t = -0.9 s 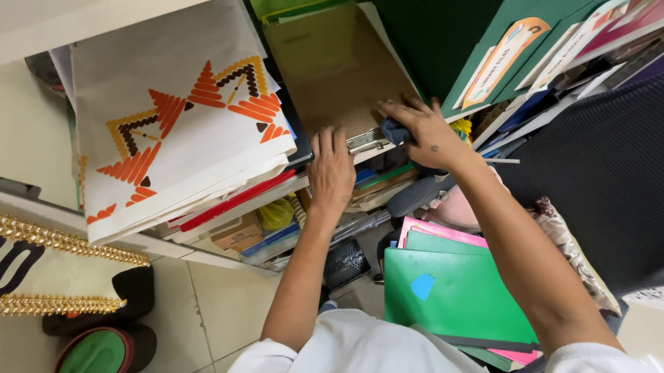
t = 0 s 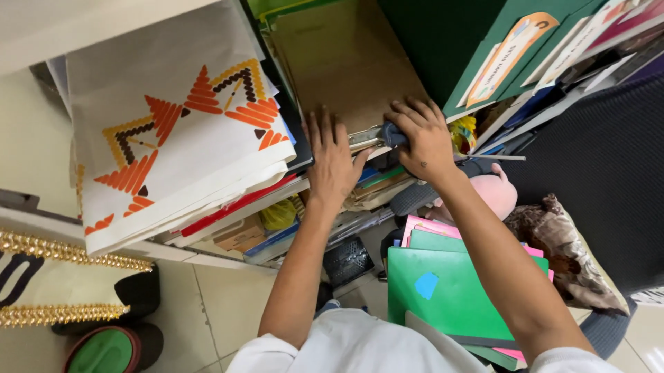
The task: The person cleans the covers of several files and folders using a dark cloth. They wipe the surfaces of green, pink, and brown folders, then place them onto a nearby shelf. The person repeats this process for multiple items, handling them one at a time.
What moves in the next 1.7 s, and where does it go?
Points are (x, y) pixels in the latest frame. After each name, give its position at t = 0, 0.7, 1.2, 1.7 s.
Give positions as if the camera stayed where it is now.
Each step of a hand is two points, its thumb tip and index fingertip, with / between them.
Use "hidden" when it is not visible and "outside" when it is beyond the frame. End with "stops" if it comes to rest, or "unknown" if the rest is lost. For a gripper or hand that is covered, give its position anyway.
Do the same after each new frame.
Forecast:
brown clipboard folder: (345, 70) (351, 68) (308, 103) (308, 103)
dark cloth: (392, 134) (389, 133) (466, 220) outside
green folder with blue sticker: (456, 294) (456, 294) (456, 294) (452, 282)
left hand: (372, 148)/(335, 115) (372, 147)/(337, 109) (380, 194)/(375, 169) (391, 291)/(387, 295)
right hand: (405, 142)/(389, 115) (400, 139)/(391, 115) (469, 222)/(477, 185) outside

